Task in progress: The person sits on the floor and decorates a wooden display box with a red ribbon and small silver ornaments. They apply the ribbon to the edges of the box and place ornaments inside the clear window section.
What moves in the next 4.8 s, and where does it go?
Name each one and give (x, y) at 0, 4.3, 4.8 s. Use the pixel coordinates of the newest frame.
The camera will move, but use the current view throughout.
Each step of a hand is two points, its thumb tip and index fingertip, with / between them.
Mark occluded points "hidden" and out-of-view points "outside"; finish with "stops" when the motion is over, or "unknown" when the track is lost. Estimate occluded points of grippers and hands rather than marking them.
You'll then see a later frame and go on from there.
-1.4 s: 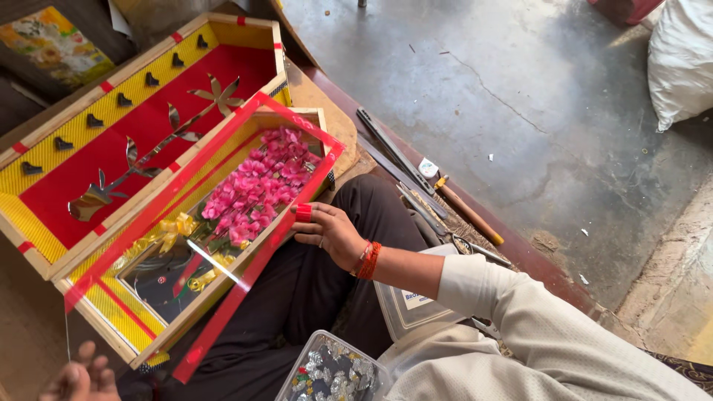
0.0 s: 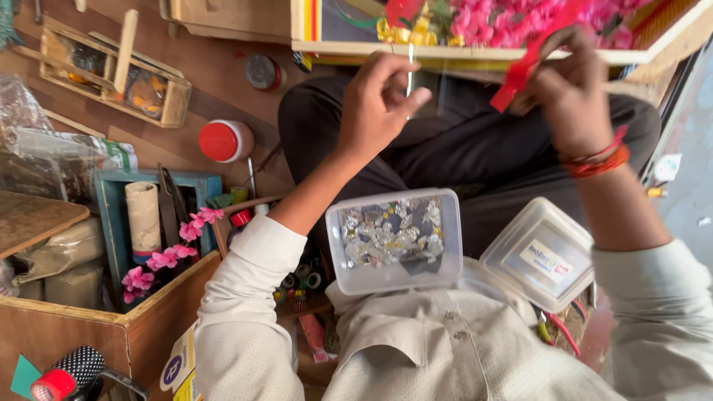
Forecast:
clear glass pane edged with red tape: (468, 50) hidden (493, 54)
small roll of red tape: (524, 72) (419, 120) (419, 120)
right hand: (541, 67)/(542, 55) (445, 141)/(441, 131) (432, 58)/(425, 59)

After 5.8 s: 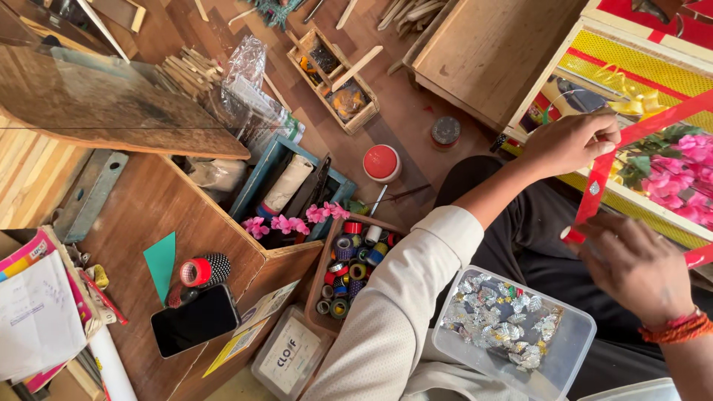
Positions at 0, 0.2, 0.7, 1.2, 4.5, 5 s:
clear glass pane edged with red tape: (663, 184) (669, 182) (676, 179) (674, 185) (647, 233) hidden
small roll of red tape: (573, 235) (575, 230) (563, 244) (592, 259) (584, 257) (585, 262)
left hand: (620, 144)/(615, 136) (617, 143)/(612, 137) (611, 146)/(621, 133) (565, 135)/(581, 139) (584, 247)/(595, 173) unknown
right hand: (582, 246)/(593, 237) (596, 254)/(555, 223) (580, 256)/(552, 231) (594, 258)/(608, 243) (554, 261)/(569, 258) (555, 262)/(567, 262)

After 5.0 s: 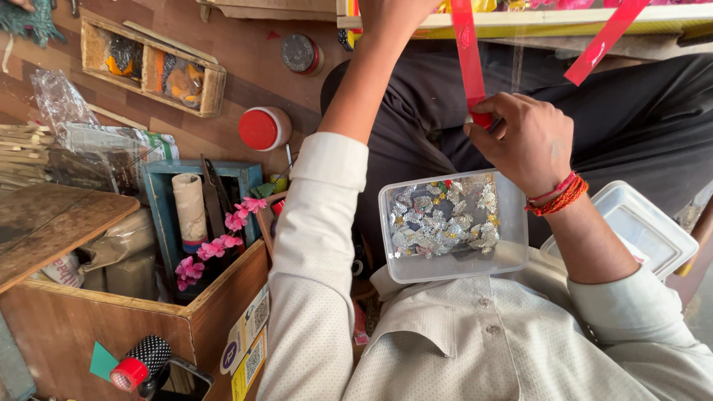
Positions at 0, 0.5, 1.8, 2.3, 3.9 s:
clear glass pane edged with red tape: hidden hidden (532, 12) (518, 28) (457, 46)
small roll of red tape: (481, 117) (475, 114) (453, 131) (540, 119) (517, 92)
right hand: (467, 123)/(478, 116) (462, 122)/(472, 108) (469, 127)/(460, 119) (565, 109)/(550, 103) (523, 93)/(520, 104)

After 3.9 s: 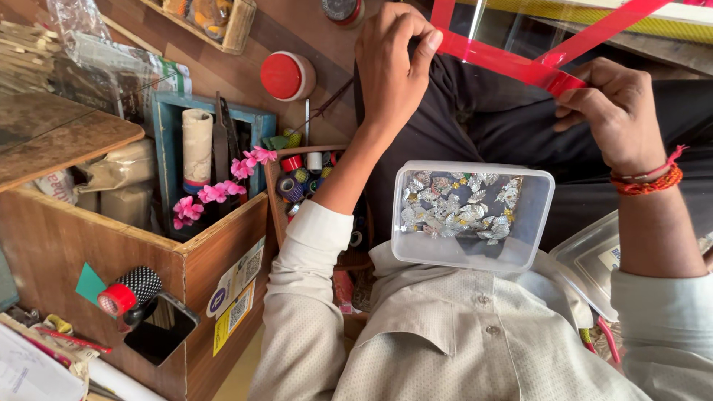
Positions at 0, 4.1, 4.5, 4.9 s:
clear glass pane edged with red tape: (518, 22) (541, 34) (533, 30) outside
small roll of red tape: (567, 86) (540, 82) (533, 83) (553, 89)
left hand: (441, 31)/(427, 36) (440, 19)/(422, 33) (440, 10)/(415, 21) (437, 37)/(439, 30)
right hand: (573, 88)/(566, 100) (547, 38)/(556, 26) (514, 106)/(557, 89) (544, 95)/(571, 100)

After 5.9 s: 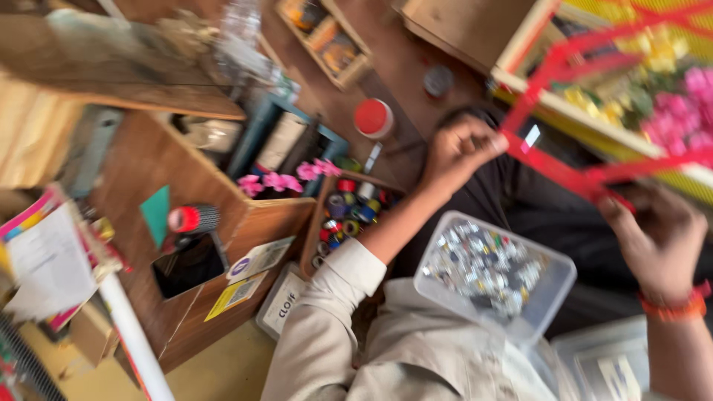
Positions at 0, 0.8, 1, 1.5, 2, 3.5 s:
clear glass pane edged with red tape: (624, 100) (592, 153) (581, 156) (581, 159) (617, 122) (621, 120)
small roll of red tape: (618, 204) (618, 218) (617, 219) (610, 216) (609, 193) (588, 184)
left hand: (503, 140)/(497, 143) (509, 144)/(496, 146) (510, 146)/(495, 147) (509, 143)/(493, 138) (539, 238)/(588, 165) (579, 154)/(597, 120)
right hand: (607, 199)/(616, 211) (596, 212)/(615, 228) (597, 214)/(614, 232) (587, 207)/(607, 233) (588, 180)/(599, 203) (573, 185)/(585, 187)

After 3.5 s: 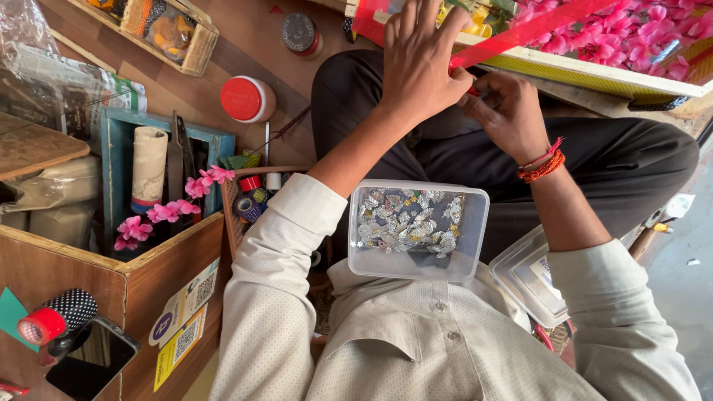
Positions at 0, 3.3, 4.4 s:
clear glass pane edged with red tape: (479, 17) outside outside
small roll of red tape: (472, 92) (689, 74) (694, 52)
left hand: (455, 65)/(458, 24) outside (637, 78)/outside
right hand: (460, 99)/(471, 96) (663, 92)/(683, 87) (671, 67)/(687, 65)

